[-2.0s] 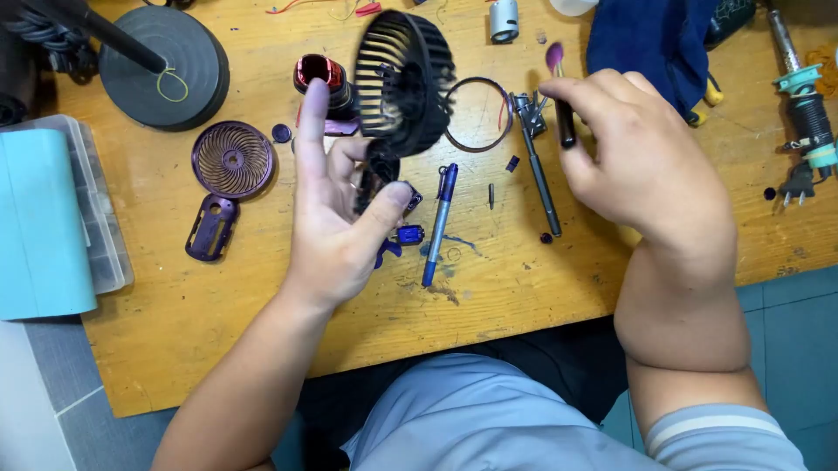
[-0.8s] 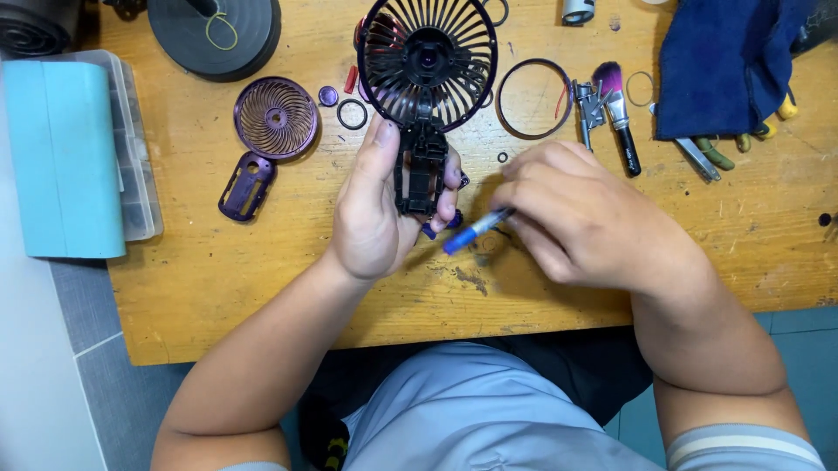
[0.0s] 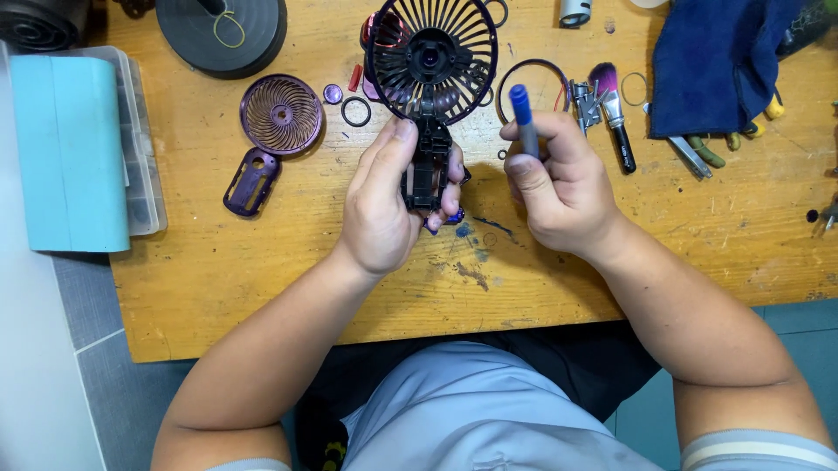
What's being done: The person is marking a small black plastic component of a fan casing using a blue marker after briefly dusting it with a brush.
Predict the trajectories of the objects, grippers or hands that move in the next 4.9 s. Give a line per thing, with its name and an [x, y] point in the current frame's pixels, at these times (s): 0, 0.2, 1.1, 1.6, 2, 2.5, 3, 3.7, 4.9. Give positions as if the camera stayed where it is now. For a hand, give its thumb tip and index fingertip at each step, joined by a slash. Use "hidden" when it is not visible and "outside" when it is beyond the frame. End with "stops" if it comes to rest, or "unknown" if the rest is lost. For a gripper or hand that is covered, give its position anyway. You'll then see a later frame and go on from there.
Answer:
black plastic fan casing: [429, 89] [432, 88] [498, 129] [511, 123] [531, 134] [508, 115] [496, 112] [475, 100] [476, 99]
blue and silver marker: [528, 133] [565, 114] [781, 79] [696, 135] [666, 116] [681, 164] [645, 192] [619, 202] [602, 214]
blue marker cap: [523, 167] [527, 169] [493, 127] [475, 105] [475, 105] [475, 105] hidden hidden hidden
left hand: [410, 126]/[441, 135] [412, 126]/[439, 143] [491, 185]/[452, 90] [485, 178]/[464, 116] [516, 222]/[486, 141] [491, 185]/[487, 160] [455, 158]/[486, 171] [447, 148]/[487, 140] [453, 152]/[487, 146]
right hand: [519, 154]/[512, 136] [546, 135]/[538, 122] [748, 95]/[759, 64] [651, 167]/[668, 113] [626, 130]/[646, 87] [628, 176]/[637, 134] [582, 205]/[585, 171] [559, 220]/[550, 190] [534, 229]/[530, 202]

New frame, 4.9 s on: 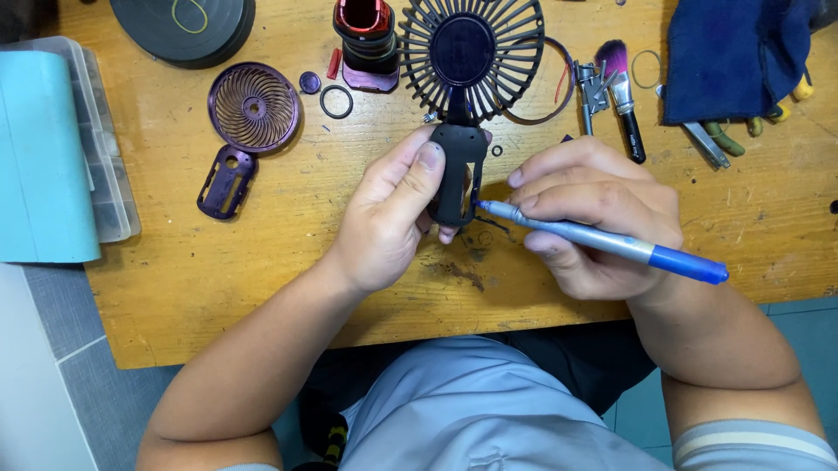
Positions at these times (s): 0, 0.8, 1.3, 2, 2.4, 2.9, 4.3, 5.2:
blue and silver marker: [602, 241] [595, 244] [593, 254] [603, 243] [593, 255] [603, 248] [604, 242] [608, 254]
right hand: [527, 240]/[523, 208] [526, 245]/[517, 213] [525, 257]/[513, 226] [533, 240]/[524, 212] [524, 260]/[512, 228] [529, 249]/[521, 220] [533, 244]/[527, 206] [533, 251]/[522, 221]

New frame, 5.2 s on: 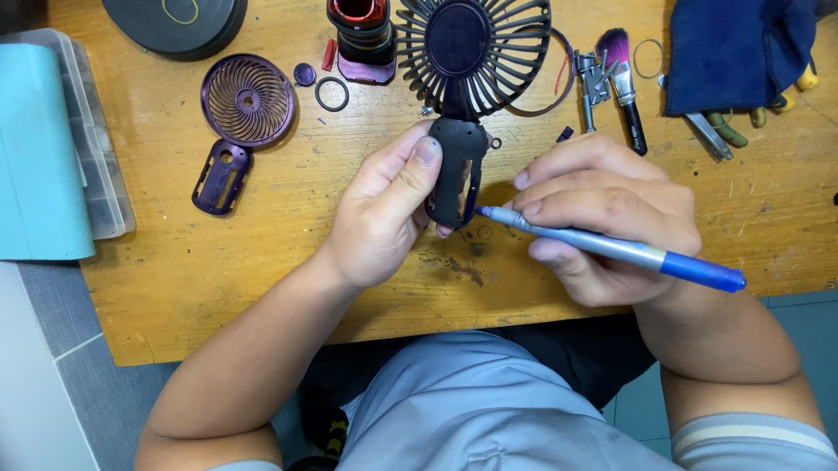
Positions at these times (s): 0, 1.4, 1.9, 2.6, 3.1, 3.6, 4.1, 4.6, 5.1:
black plastic fan casing: [465, 84] [473, 87] [471, 86] [470, 84] [463, 81] [470, 86] [479, 92] stops
blue and silver marker: [610, 247] [625, 245] [616, 263] [620, 254] [618, 261] [622, 252] [623, 256] stops
left hand: [434, 144]/[478, 148] [438, 148]/[492, 149] [435, 148]/[490, 146] [436, 146]/[491, 145] [430, 145]/[487, 142] [436, 146]/[492, 145] [438, 151]/[492, 157] stops
right hand: [533, 245]/[523, 214] [557, 250]/[546, 211] [541, 274]/[527, 235] [550, 257]/[537, 219] [546, 270]/[534, 229] [552, 254]/[547, 210] [553, 259]/[546, 220] stops

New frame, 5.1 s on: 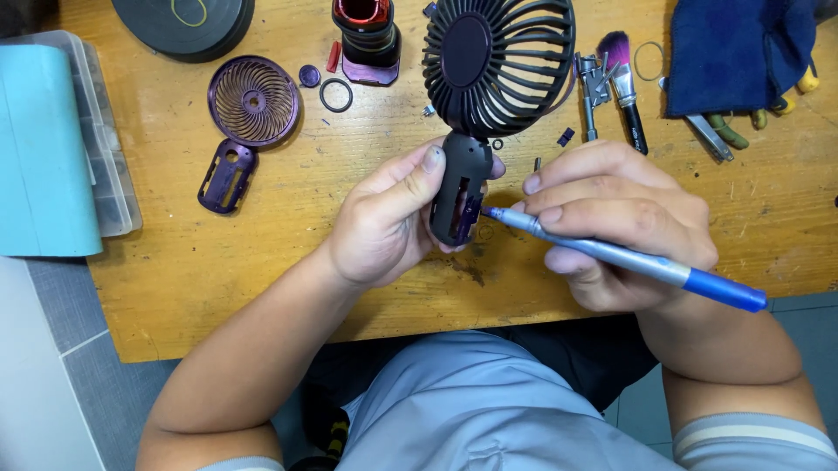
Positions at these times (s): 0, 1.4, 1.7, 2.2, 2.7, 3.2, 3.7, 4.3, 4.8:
blue and silver marker: [625, 256] [618, 256] [629, 251] [626, 255] [623, 253] [617, 257] [619, 256] [605, 271] [631, 250]
left hand: [441, 152]/[497, 163] [448, 156]/[501, 167] [444, 155]/[497, 164] [444, 155]/[498, 164] [445, 157]/[495, 162] [447, 159]/[498, 158] [450, 165]/[498, 159] [449, 162]/[498, 156] [455, 167]/[499, 161]
right hand: [553, 261]/[543, 221] [547, 256]/[537, 217] [559, 249]/[549, 211] [556, 255]/[546, 213] [552, 253]/[542, 210] [547, 262]/[531, 223] [548, 255]/[535, 217] [533, 273]/[523, 240] [564, 242]/[552, 207]

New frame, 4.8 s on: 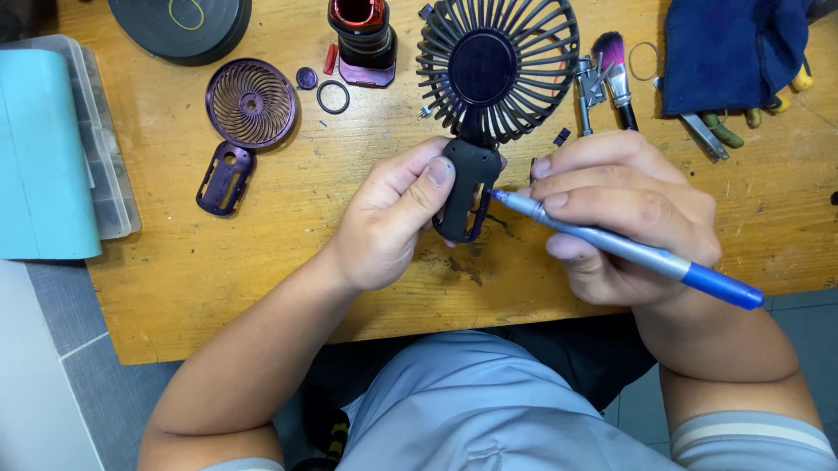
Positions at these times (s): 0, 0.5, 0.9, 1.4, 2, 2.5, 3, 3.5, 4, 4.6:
right hand: [558, 239]/[547, 205] [560, 240]/[547, 205] [549, 245]/[540, 214] [548, 238]/[535, 206] [548, 243]/[531, 216] [551, 242]/[536, 205] [554, 243]/[539, 207] [554, 247]/[535, 211] [556, 250]/[538, 211] [558, 238]/[547, 195]

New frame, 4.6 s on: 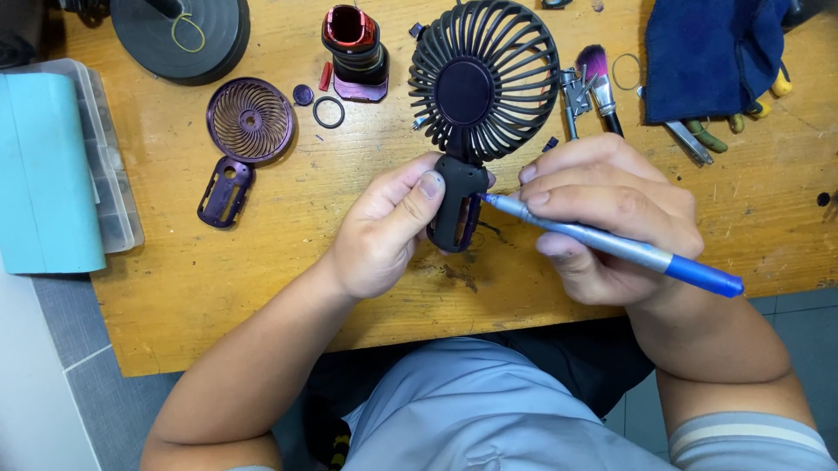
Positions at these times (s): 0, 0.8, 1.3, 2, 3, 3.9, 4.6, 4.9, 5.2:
blue and silver marker: [610, 243] [613, 248] [611, 249] [616, 245] [622, 243] [628, 241] [626, 243] [622, 244] [639, 237]
right hand: [542, 241]/[531, 201] [543, 245]/[528, 211] [542, 249]/[527, 214] [552, 244]/[534, 209] [557, 237]/[544, 198] [563, 236]/[545, 203] [556, 238]/[541, 201] [555, 243]/[535, 210] [577, 237]/[556, 197]

